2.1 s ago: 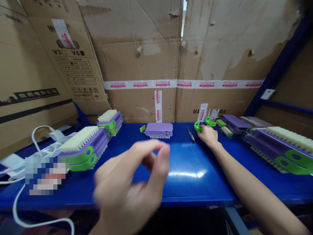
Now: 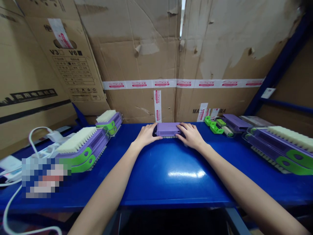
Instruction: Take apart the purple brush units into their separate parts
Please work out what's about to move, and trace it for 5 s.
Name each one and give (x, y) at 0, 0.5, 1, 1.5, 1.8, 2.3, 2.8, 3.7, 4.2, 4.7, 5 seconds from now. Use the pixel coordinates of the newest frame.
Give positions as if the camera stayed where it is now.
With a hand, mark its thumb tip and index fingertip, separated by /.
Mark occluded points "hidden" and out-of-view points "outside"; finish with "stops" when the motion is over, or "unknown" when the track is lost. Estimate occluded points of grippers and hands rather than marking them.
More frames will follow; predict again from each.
purple brush body with white bristles: (168, 129) (172, 128) (175, 126) stops
small green plastic plate: hidden (141, 126) (154, 127) (162, 133) (160, 135) (153, 134) (154, 134) hidden hidden hidden (155, 144)
metal coil spring: hidden (147, 122) (161, 124) (172, 132) (170, 132) (169, 130) (187, 118) (218, 119) (219, 123) stops
left hand: (161, 137)/(158, 124) (144, 125)/(141, 123) (159, 126)/(158, 122) (170, 133)/(166, 129) (165, 124)/(164, 130) (157, 125)/(158, 130) (158, 136)/(156, 135) (158, 137)/(156, 136) (158, 137)/(156, 136) (158, 137)/(156, 136) (154, 137)/(154, 135)
right hand: (176, 134)/(177, 126) (180, 132)/(180, 125) (184, 123)/(186, 116) (178, 128)/(178, 129) (176, 130)/(176, 131) (179, 132)/(173, 134) (195, 120)/(191, 118) (223, 123)/(222, 121) (220, 125)/(220, 123) (220, 122)/(220, 122) (207, 120)/(207, 119)

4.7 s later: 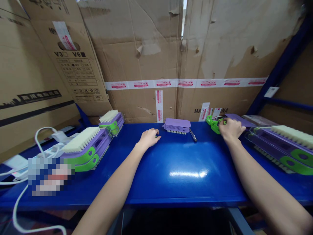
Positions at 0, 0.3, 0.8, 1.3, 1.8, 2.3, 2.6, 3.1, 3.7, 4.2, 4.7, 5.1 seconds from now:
small green plastic plate: hidden (157, 143) (162, 138) stops
left hand: (160, 137)/(158, 135) (156, 137)/(156, 135) (164, 140)/(164, 138) (161, 136)/(165, 133) (161, 137)/(161, 136) stops
right hand: (222, 122)/(222, 121) (209, 119)/(209, 118) (182, 132)/(183, 123) (182, 132)/(183, 123) (183, 132)/(183, 123) (183, 131)/(184, 122) (182, 131)/(183, 122) (181, 130)/(182, 124) (180, 133)/(181, 123) (180, 131)/(182, 122) (182, 131)/(183, 122) (182, 129)/(184, 119)

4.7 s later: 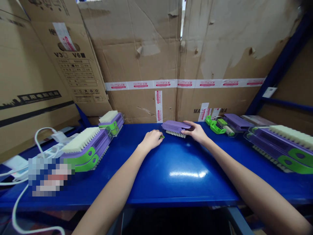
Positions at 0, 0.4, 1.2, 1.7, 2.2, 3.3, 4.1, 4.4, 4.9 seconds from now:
purple brush body with white bristles: (176, 128) (175, 129) (176, 132) (176, 123) (172, 121) (231, 104) (236, 113) (244, 116) (244, 116)
left hand: (161, 138)/(162, 138) (160, 137)/(161, 138) (165, 137)/(165, 131) (167, 131)/(164, 128) (172, 130)/(165, 130) (166, 139)/(164, 133) (166, 139)/(163, 135) (160, 137)/(164, 134) (160, 136)/(157, 135)
right hand: (181, 132)/(182, 122) (182, 130)/(184, 120) (184, 126)/(183, 121) (185, 121)/(185, 115) (176, 125)/(187, 117) (224, 107)/(237, 99) (230, 111)/(243, 108) (215, 111)/(221, 108) (191, 130)/(188, 126)

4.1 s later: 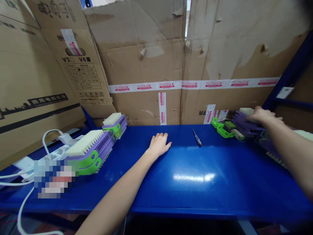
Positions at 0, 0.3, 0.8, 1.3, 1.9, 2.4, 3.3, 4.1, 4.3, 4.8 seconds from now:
purple brush body with white bristles: (246, 116) (257, 121) stops
small green plastic plate: hidden hidden (163, 138) (167, 136) (176, 138) (176, 139) (238, 126) hidden hidden hidden
left hand: (170, 142)/(167, 138) (163, 140)/(167, 137) (164, 139)/(160, 138) (164, 137)/(167, 135) (176, 137)/(173, 134) (176, 137)/(175, 135) (175, 137)/(175, 138) (175, 139)/(175, 140) (173, 143)/(170, 146) (172, 145)/(168, 148)
right hand: (239, 113)/(254, 110) (223, 114)/(230, 110) (196, 133)/(193, 129) (188, 137)/(185, 132) (180, 140)/(174, 135) (179, 143)/(175, 141) (235, 125)/(236, 126) (234, 124)/(235, 124) (222, 122)/(220, 121) (181, 145)/(178, 141)

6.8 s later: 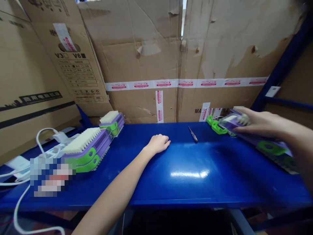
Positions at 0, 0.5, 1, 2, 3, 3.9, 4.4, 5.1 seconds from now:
purple brush with green end: (254, 133) (181, 135) (178, 134) (175, 132) (162, 131) (165, 132) (162, 132) (160, 130)
clear plastic cap: (224, 122) (169, 132) (167, 130) hidden hidden (174, 132) (172, 132) (176, 132)
left hand: (169, 141)/(165, 145) (167, 139)/(163, 143) (167, 139)/(165, 135) (179, 144)/(170, 126) (152, 137)/(161, 126) (164, 138)/(164, 127) (165, 139)/(161, 125) (157, 135)/(157, 121)
right hand: (231, 129)/(235, 110) (174, 138)/(171, 122) (173, 131)/(175, 121) (172, 128)/(175, 123) (173, 132)/(172, 125) (170, 140)/(170, 125) (170, 140)/(166, 124) (173, 135)/(175, 122)

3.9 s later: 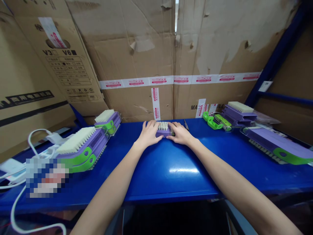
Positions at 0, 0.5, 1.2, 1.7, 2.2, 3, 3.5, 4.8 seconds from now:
purple brush with green end: (161, 129) (159, 129) (156, 127) stops
small screwdriver: (186, 125) (186, 125) (186, 125) (186, 124) (186, 124) (184, 115) (184, 115) (179, 117)
left hand: (161, 135)/(161, 124) (162, 137)/(158, 122) (154, 133)/(153, 119) (160, 133)/(154, 119) (156, 132)/(155, 120) (164, 128)/(155, 122) (168, 125)/(162, 120) (164, 120)/(165, 121)
right hand: (167, 137)/(167, 123) (167, 137)/(162, 121) (169, 132)/(172, 119) (173, 132)/(176, 119) (184, 126)/(185, 121) (188, 114)/(183, 113) (187, 114)/(184, 113) (181, 115)/(179, 116)

